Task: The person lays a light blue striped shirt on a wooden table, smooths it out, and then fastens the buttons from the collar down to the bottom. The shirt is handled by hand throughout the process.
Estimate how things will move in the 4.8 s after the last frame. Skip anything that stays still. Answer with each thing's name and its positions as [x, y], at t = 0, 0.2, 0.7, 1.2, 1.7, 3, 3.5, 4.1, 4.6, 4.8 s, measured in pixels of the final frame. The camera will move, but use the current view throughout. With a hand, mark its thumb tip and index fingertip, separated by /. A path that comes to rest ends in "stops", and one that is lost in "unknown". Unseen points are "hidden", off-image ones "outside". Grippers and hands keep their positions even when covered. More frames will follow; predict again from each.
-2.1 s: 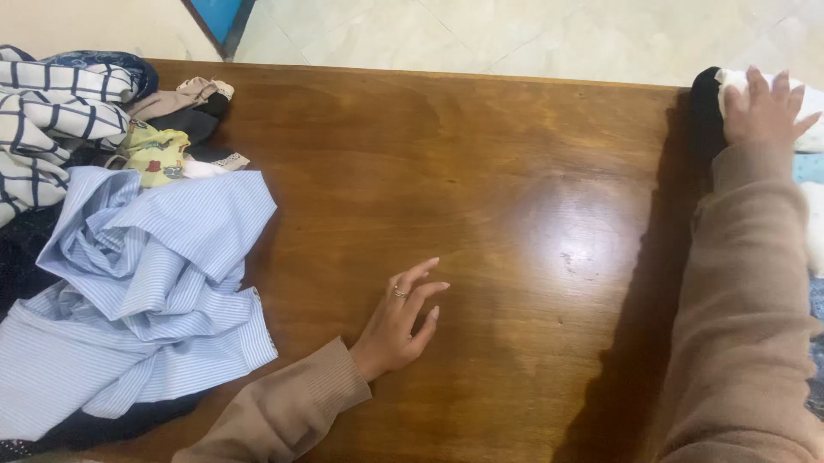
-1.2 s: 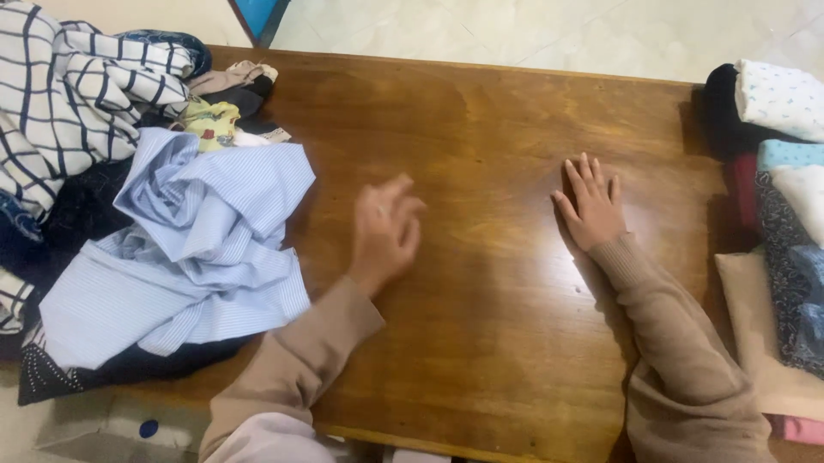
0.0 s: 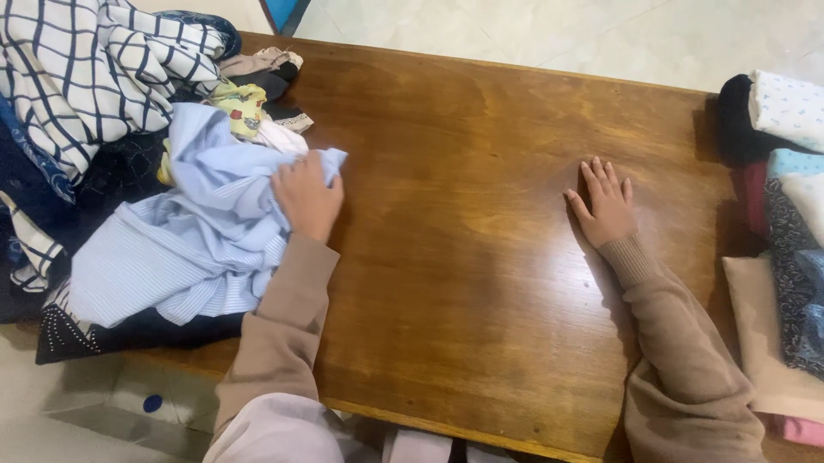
light blue striped shirt: [206, 225] [252, 232] [392, 251] [458, 225] [501, 198] [501, 198] [488, 201] [500, 279] [509, 287] [497, 320]
left hand: [335, 180]/[317, 170] [400, 202]/[393, 201] [518, 353]/[508, 351] [529, 321]/[538, 309] [419, 70]/[418, 47] outside [399, 196]/[368, 149] [415, 315]/[394, 305] [488, 254]/[498, 226] [475, 307]/[489, 286]
right hand: [567, 194]/[582, 162] [569, 193]/[582, 163] [555, 204]/[567, 166] [557, 234]/[548, 205] [348, 322]/[360, 292] [610, 83]/[614, 87] [618, 241]/[588, 221] [684, 296]/[694, 265] [662, 292]/[657, 254] [667, 284]/[663, 247]

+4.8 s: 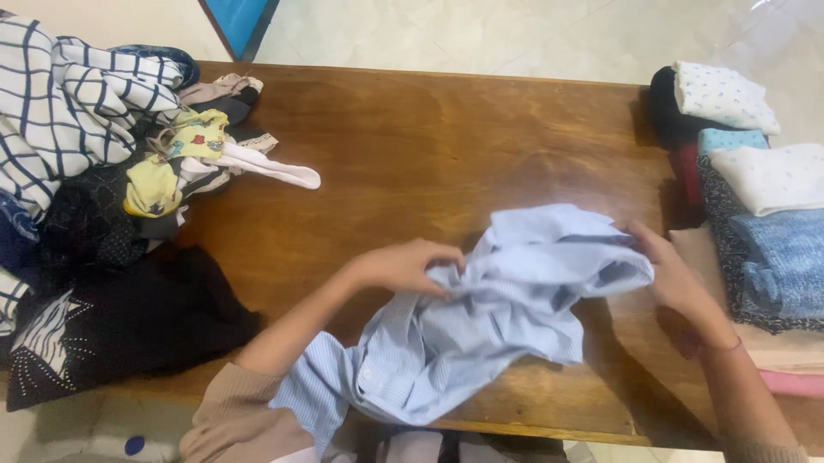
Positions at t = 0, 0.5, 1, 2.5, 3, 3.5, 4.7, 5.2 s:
light blue striped shirt: [470, 309] [463, 315] [465, 293] [502, 196] [548, 205] [519, 264] [402, 212] [434, 200]
left hand: [447, 298]/[459, 278] [480, 260]/[491, 205] [465, 184]/[474, 178] [539, 307]/[512, 188] [479, 171]/[481, 148] [454, 160]/[449, 115] [249, 190]/[185, 39] [246, 118]/[267, 82]
right hand: [618, 260]/[612, 227] [563, 259]/[550, 230] [614, 177]/[615, 159] unknown

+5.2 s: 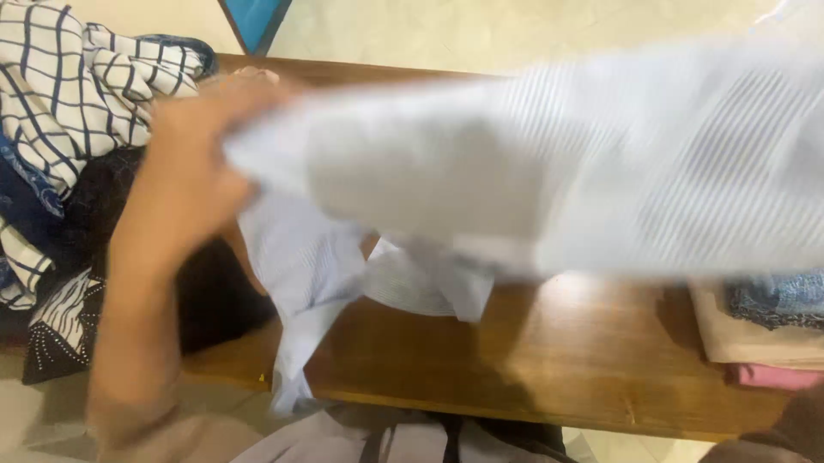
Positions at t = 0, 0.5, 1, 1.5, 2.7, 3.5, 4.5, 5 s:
light blue striped shirt: [463, 193] [501, 235] [459, 184] [476, 225] [468, 228] [457, 255] [466, 232] [478, 246]
left hand: [268, 105]/[291, 66] [313, 95]/[305, 96] [419, 276]/[379, 216] [316, 320]/[340, 285] [308, 172]/[267, 132] [314, 304]/[309, 238] [362, 312]/[366, 290] [373, 344]/[388, 289]

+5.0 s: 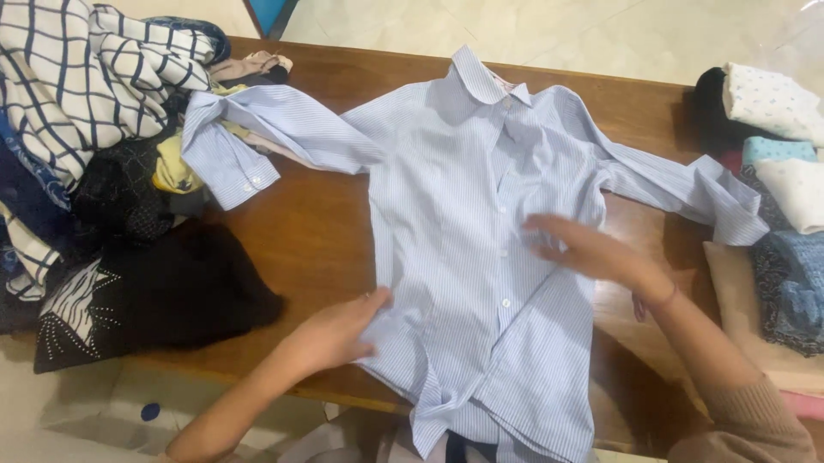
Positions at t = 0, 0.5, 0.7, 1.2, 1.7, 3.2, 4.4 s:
left hand: [365, 352]/[384, 296] [452, 214]/[435, 198] [504, 138]/[497, 137] [476, 152]/[472, 146] [481, 135]/[481, 137] [485, 140]/[481, 141] [487, 138]/[482, 137]
right hand: [543, 252]/[527, 224] [504, 170]/[503, 166] [498, 140]/[508, 134] [519, 142]/[519, 137] [507, 135]/[510, 135] [500, 148]/[506, 146] [491, 140]/[493, 141]

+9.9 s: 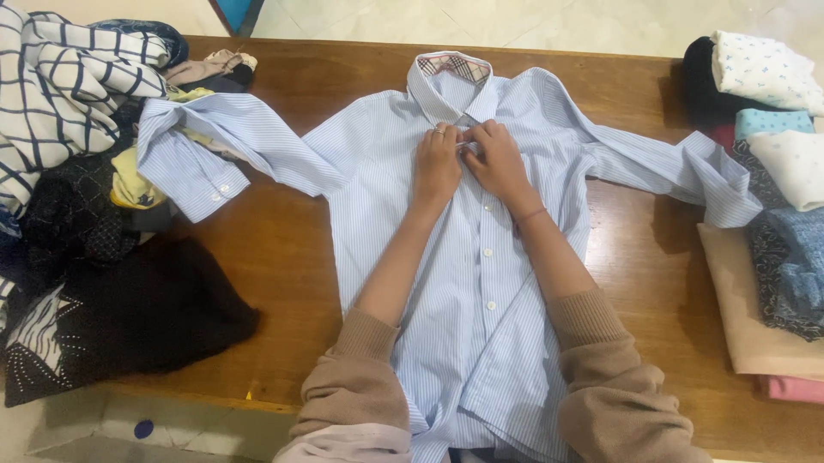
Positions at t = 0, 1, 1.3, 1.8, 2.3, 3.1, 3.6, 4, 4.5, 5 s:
left hand: [458, 148]/[459, 143] [464, 147]/[459, 142] [455, 156]/[455, 150] [450, 179]/[437, 176] [450, 184]/[448, 176] [462, 188]/[460, 183] [468, 191]/[466, 182] stops
right hand: [462, 155]/[464, 141] [468, 150]/[467, 133] [475, 150]/[475, 132] [490, 172]/[489, 163] [490, 171]/[498, 166] [472, 183]/[472, 176] [472, 182]/[482, 171] [472, 185]/[485, 165] [476, 190]/[467, 172] [475, 191]/[478, 164]

